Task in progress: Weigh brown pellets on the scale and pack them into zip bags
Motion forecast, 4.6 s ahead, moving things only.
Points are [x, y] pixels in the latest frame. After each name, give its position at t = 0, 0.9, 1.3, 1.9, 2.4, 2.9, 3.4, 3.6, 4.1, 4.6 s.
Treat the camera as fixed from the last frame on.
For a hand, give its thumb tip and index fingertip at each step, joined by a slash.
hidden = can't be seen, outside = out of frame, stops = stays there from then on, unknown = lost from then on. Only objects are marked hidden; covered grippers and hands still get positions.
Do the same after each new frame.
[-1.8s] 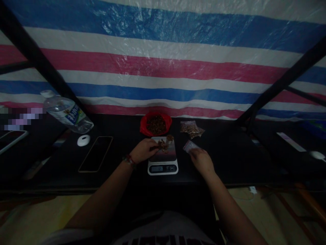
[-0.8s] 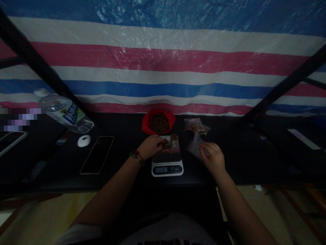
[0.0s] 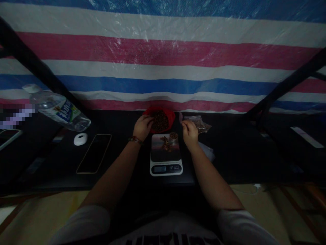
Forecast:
small clear zip bag: [182, 119] [166, 127] [171, 130] [161, 129] [164, 132] [160, 131] [166, 130] [169, 125] [167, 121] [176, 115]
left hand: [153, 122]/[154, 119] [160, 130]/[162, 129] [159, 132]/[165, 128] [165, 135]/[164, 135] [164, 134]/[166, 134] [164, 136]/[165, 137] [166, 134]/[166, 136] [169, 131]/[166, 133] [171, 129]/[167, 131] [165, 127]/[163, 130]
right hand: [184, 125]/[180, 124] [176, 131]/[172, 127] [163, 140]/[159, 132] [165, 137]/[161, 130] [170, 134]/[165, 127] [168, 135]/[165, 135] [174, 131]/[170, 130] [172, 132]/[167, 129] [175, 132]/[169, 124] [182, 126]/[179, 121]

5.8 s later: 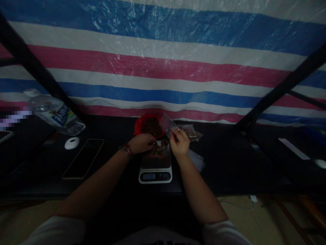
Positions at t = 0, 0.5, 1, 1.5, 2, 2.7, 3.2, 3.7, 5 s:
left hand: [153, 145]/[155, 145] [154, 146]/[155, 145] [151, 144]/[152, 144] [151, 135]/[154, 134] [153, 148]/[155, 149] [153, 150]/[154, 151] [144, 135]/[146, 135] [143, 140]/[148, 142] [146, 142]/[148, 141]

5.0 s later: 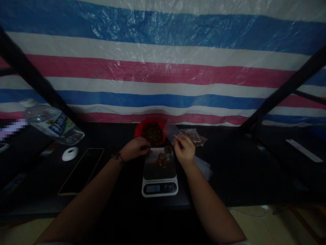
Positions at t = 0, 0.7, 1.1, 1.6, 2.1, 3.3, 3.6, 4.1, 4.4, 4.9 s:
small clear zip bag: [172, 132] [173, 129] [169, 131] [154, 152] [143, 143] [140, 141] [140, 138] [140, 139] [141, 138] [147, 144]
small clear plastic cup: [169, 151] [169, 151] [169, 151] [169, 151] [169, 151] [169, 151] [169, 151] [169, 151] [171, 148] [168, 142]
left hand: [149, 149]/[151, 148] [145, 140]/[146, 139] [145, 141]/[147, 134] [157, 159]/[160, 147] [148, 148]/[147, 134] [146, 144]/[145, 134] [145, 142]/[143, 132] [146, 141]/[145, 132] [147, 141]/[146, 132] [152, 150]/[152, 135]
right hand: [177, 140]/[173, 137] [178, 139]/[177, 133] [172, 142]/[173, 135] [157, 156]/[156, 152] [169, 157]/[163, 153] [166, 169]/[162, 167] [160, 136]/[156, 133] [168, 150]/[166, 137] [169, 155]/[163, 141] [166, 147]/[162, 137]

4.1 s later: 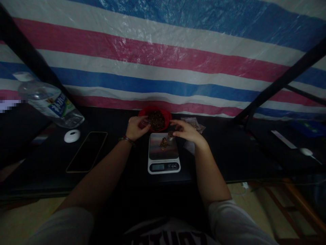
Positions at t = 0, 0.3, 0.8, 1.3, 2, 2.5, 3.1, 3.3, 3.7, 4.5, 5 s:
small clear zip bag: [144, 123] [145, 123] [151, 128] [155, 129] [156, 130] [153, 126] [151, 126] [151, 126] [151, 126] [152, 129] [155, 134]
small clear plastic cup: [172, 135] [174, 133] [172, 127] [166, 127] [166, 127] [180, 125] stops
small heap of brown pellets: [165, 143] [165, 143] [165, 143] [165, 143] [165, 143] [165, 143] [165, 143] [164, 143] [165, 140] [166, 136] [158, 134]
left hand: [150, 125]/[148, 117] [151, 126]/[150, 117] [156, 134]/[156, 120] [160, 136]/[160, 122] [160, 134]/[161, 122] [157, 131]/[157, 119] [156, 129]/[156, 119] [156, 130]/[156, 119] [157, 130]/[156, 119] [157, 133]/[158, 122] [160, 138]/[163, 124]
right hand: [172, 133]/[170, 122] [172, 138]/[167, 126] [170, 131]/[167, 122] [164, 132]/[163, 125] [166, 132]/[163, 119] [179, 128]/[178, 122] [170, 141]/[167, 137] [170, 144]/[170, 142] [168, 144]/[165, 138] [165, 137]/[161, 137] [158, 133]/[155, 131]

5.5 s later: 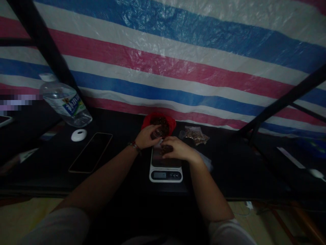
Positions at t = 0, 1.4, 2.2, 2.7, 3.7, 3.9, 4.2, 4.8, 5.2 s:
small clear zip bag: [156, 134] [159, 141] [158, 136] [160, 141] [158, 136] [161, 138] [162, 140] [167, 135] [169, 133]
small heap of brown pellets: [166, 148] [162, 140] [158, 137] [159, 141] [158, 137] [160, 140] [161, 141] [168, 140] [168, 137]
left hand: [160, 138]/[161, 126] [165, 146]/[167, 135] [163, 142]/[164, 129] [164, 145]/[168, 133] [162, 142]/[165, 129] [165, 145]/[167, 131] [166, 145]/[168, 130] [166, 145]/[162, 122] [166, 141]/[166, 136]
right hand: [163, 158]/[160, 148] [162, 140]/[160, 137] [167, 149]/[163, 150] [164, 139]/[162, 137] [171, 141]/[168, 140] [169, 136]/[167, 135] [165, 138]/[164, 136] [173, 132]/[170, 132] [172, 134]/[174, 125]

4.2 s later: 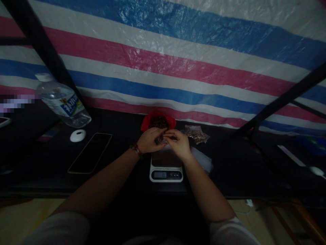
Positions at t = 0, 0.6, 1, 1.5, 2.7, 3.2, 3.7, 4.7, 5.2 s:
small clear zip bag: [161, 140] [167, 135] [169, 133] [168, 137] [168, 143] [169, 142] [169, 144] [167, 147] [166, 144]
small heap of brown pellets: [160, 141] [169, 139] [168, 136] [168, 141] [169, 146] [169, 144] [169, 147] [167, 151] [166, 147]
left hand: [166, 144]/[168, 129] [166, 144]/[162, 121] [166, 141]/[166, 135] [166, 142]/[166, 142] [164, 135]/[163, 138] [163, 134]/[162, 135] [165, 135]/[163, 136] [166, 137]/[166, 138] [163, 135]/[163, 136]
right hand: [165, 138]/[163, 135] [173, 132]/[170, 132] [172, 134]/[174, 124] [170, 136]/[169, 132] [171, 134]/[171, 134] [173, 133]/[172, 133] [173, 134]/[172, 134] [168, 137]/[167, 138] [170, 135]/[165, 136]

